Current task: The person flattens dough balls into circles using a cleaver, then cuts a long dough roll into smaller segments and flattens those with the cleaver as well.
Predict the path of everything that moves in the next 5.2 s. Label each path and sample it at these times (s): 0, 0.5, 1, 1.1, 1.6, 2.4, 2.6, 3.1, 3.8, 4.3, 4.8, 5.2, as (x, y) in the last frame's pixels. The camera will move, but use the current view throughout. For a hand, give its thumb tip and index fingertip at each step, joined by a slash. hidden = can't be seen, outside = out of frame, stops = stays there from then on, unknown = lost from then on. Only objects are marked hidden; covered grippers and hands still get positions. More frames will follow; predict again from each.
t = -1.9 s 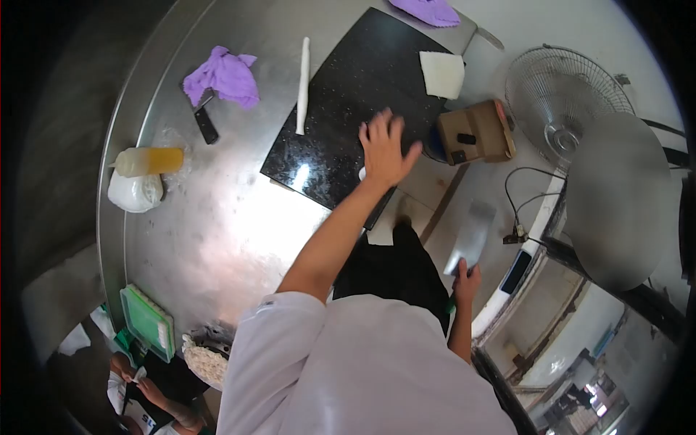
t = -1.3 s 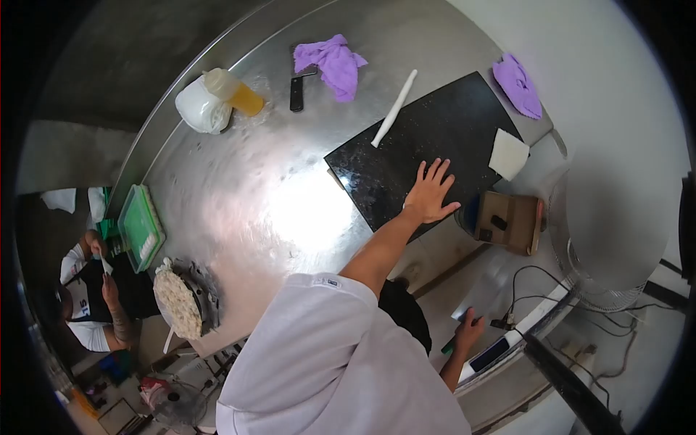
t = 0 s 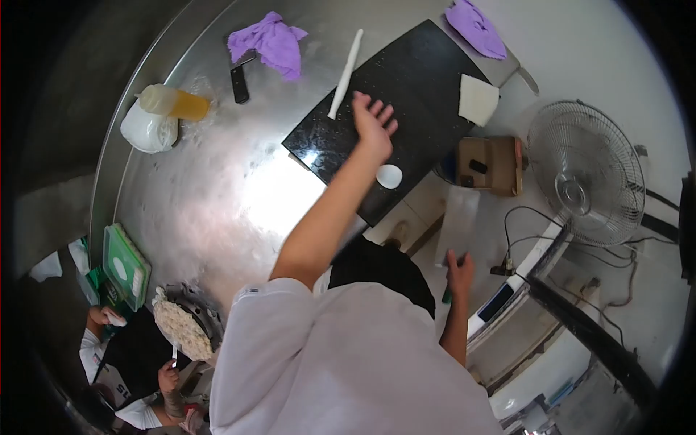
green-handled steel cleaver: (458, 231) (389, 198) (396, 159) (391, 181) (394, 159) (403, 172) (400, 165) (397, 176) (415, 155) stops
white dough piece: (389, 176) (389, 176) (402, 174) (402, 174) (403, 173) (404, 171) (406, 171) (412, 171) (420, 171) (424, 168) stops
left hand: (356, 91)/(370, 95) (410, 180)/(384, 139) (423, 158)/(420, 109) (411, 183)/(413, 136) (420, 158)/(423, 113) (420, 187)/(441, 149) (418, 179)/(439, 139) (418, 186)/(433, 143) (437, 162)/(446, 122) (436, 161)/(446, 119) (439, 154)/(448, 112) (438, 163)/(447, 118)
right hand: (449, 248)/(454, 259) (401, 217)/(414, 195) (402, 189)/(426, 171) (397, 210)/(420, 190) (398, 195)/(424, 173) (401, 208)/(425, 190) (398, 202)/(423, 183) (399, 215)/(421, 191) (422, 190)/(441, 168) (428, 188)/(444, 159) stops

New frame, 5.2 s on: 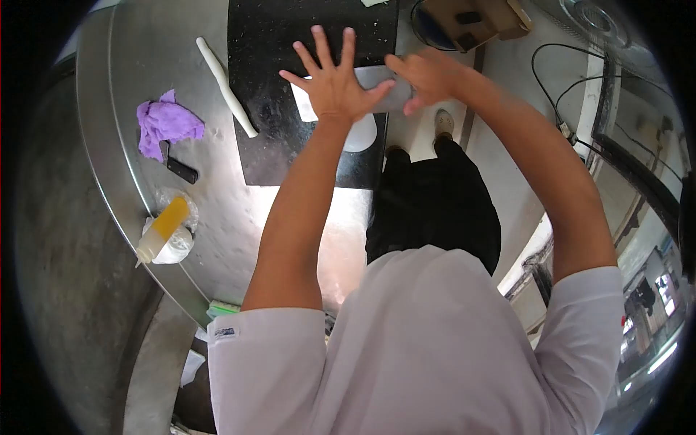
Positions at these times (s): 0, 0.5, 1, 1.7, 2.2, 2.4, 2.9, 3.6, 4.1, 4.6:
green-handled steel cleaver: (357, 91) (359, 86) (359, 120) (352, 72) (354, 74) (355, 70) (406, 164) (353, 91) (372, 156) (350, 102)
white dough piece: (360, 132) (355, 129) (355, 143) (353, 124) (353, 125) (352, 125) (356, 137) (352, 135) (295, 120) outside
left hand: (392, 79)/(352, 27) (386, 75)/(351, 21) (385, 122)/(375, 59) (383, 78)/(384, 17) (386, 77)/(389, 20) (387, 76)/(400, 23) (354, 120)/(385, 117) (352, 123)/(356, 116) (284, 134)/(281, 113) outside
right hand: (406, 110)/(397, 62) (409, 108)/(395, 62) (402, 152)/(400, 107) (382, 112)/(397, 68) (391, 111)/(402, 67) (381, 116)/(400, 75) (419, 199)/(430, 176) (381, 121)/(385, 93) (399, 185)/(409, 161) (389, 101)/(391, 79)

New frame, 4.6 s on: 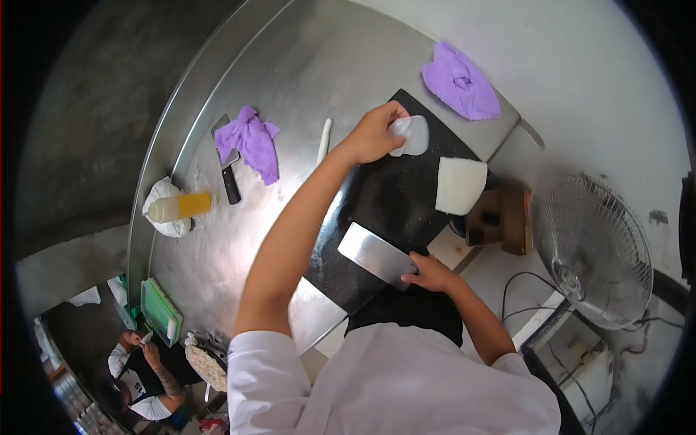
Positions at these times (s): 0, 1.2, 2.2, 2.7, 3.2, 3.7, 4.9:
green-handled steel cleaver: (380, 257) (331, 222) (384, 251) (427, 308) (453, 283) (487, 233) (478, 254)
long white dough roll: (324, 144) (299, 199) (310, 186) stops
white dough piece: (410, 135) (393, 123) stops
white dough piece: hidden hidden (288, 296) (360, 293) (371, 292) hidden (345, 293)
left hand: (402, 138)/(407, 119) (310, 252)/(301, 243) (307, 274)/(306, 270) (365, 273)/(368, 268) (365, 274)/(359, 258) (407, 264)/(386, 229) (358, 257)/(338, 234)
right hand: (402, 275)/(412, 260) (366, 227)/(369, 215) (391, 283)/(399, 277) (418, 333)/(425, 331) (447, 310)/(452, 307) (479, 261)/(478, 256) (468, 287)/(468, 295)

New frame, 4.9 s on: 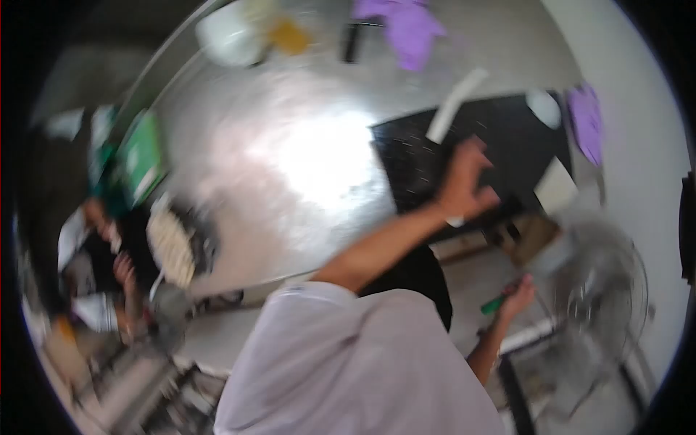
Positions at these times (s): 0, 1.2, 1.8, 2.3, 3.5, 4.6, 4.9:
green-handled steel cleaver: (549, 250) (470, 211) (480, 198) (482, 199) (473, 221) (498, 202) (498, 206)
white dough piece: (455, 221) (458, 225) (463, 218) (464, 219) (460, 228) (475, 223) (474, 224)
left hand: (495, 192)/(488, 159) (483, 221)/(509, 182) (490, 216)/(527, 187) (489, 222)/(527, 197) (484, 242)/(517, 214) (513, 217)/(539, 182) (513, 224)/(538, 189)
right hand: (529, 274)/(521, 281) (460, 241)/(483, 231) (462, 229)/(487, 224) (461, 233)/(486, 229) (461, 250)/(485, 240) (491, 231)/(514, 213) (487, 238)/(510, 220)

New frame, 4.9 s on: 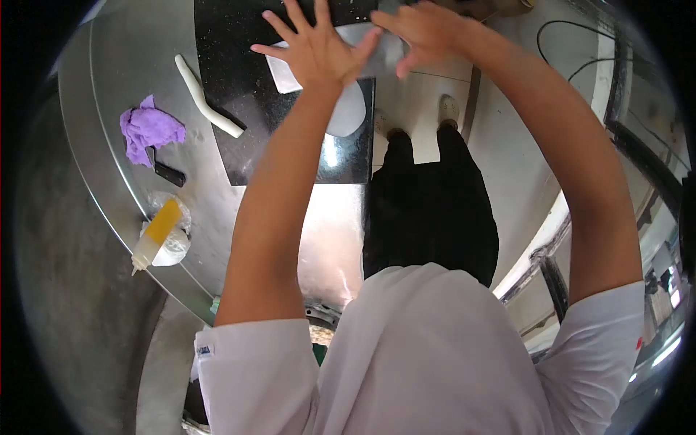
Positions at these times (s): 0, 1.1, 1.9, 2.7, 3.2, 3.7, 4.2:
green-handled steel cleaver: (341, 53) (336, 87) (365, 44) (344, 97) (355, 113) (325, 44) (311, 29)
white dough piece: (346, 110) (336, 119) (341, 114) (331, 129) (241, 127) (169, 74) outside
left hand: (380, 34)/outside (371, 73)/(367, 19) (326, 92)/(370, 77) (318, 113)/(324, 108) (234, 130)/(231, 125) (182, 71)/(169, 67) (210, 0)/(196, 8)
right hand: (399, 75)/(383, 29) (377, 118)/(388, 68) (387, 82)/(394, 45) (370, 130)/(369, 97) (397, 133)/(396, 109) (370, 34)/(369, 17) (351, 14)/(354, 8)

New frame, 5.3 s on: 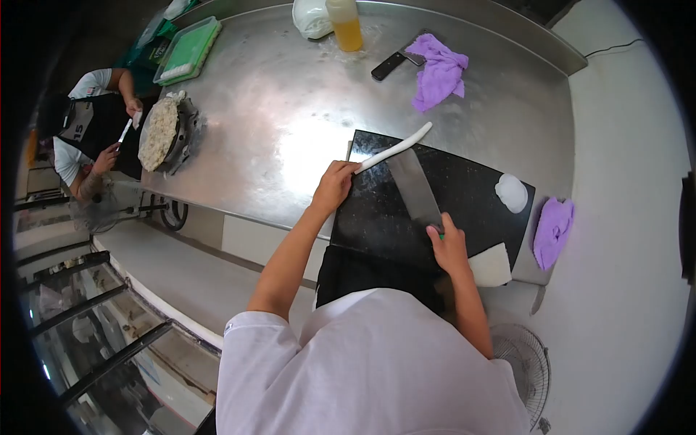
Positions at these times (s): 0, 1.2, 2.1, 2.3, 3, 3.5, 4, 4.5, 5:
green-handled steel cleaver: (415, 191) (421, 260) (451, 304) (474, 305) (483, 273) (438, 321) (373, 248) (416, 238) (426, 240)
white dough piece: hidden (362, 196) (393, 243) (393, 243) (394, 240) (395, 238) (394, 240) stops
left hand: (352, 177)/(359, 163) (369, 199)/(376, 190) (395, 241)/(415, 234) (426, 254)/(446, 222) (411, 273)/(427, 246) (463, 238)/(470, 216) (404, 256)/(433, 229) (417, 259)/(460, 248) (418, 260)/(464, 262)
right hand: (430, 226)/(438, 215) (391, 272)/(401, 274) (428, 307)/(434, 308) (464, 311)/(459, 306) (474, 279)/(459, 291) (419, 321)/(402, 325) (370, 264)/(379, 274) (385, 260)/(410, 268) (393, 257)/(416, 267)

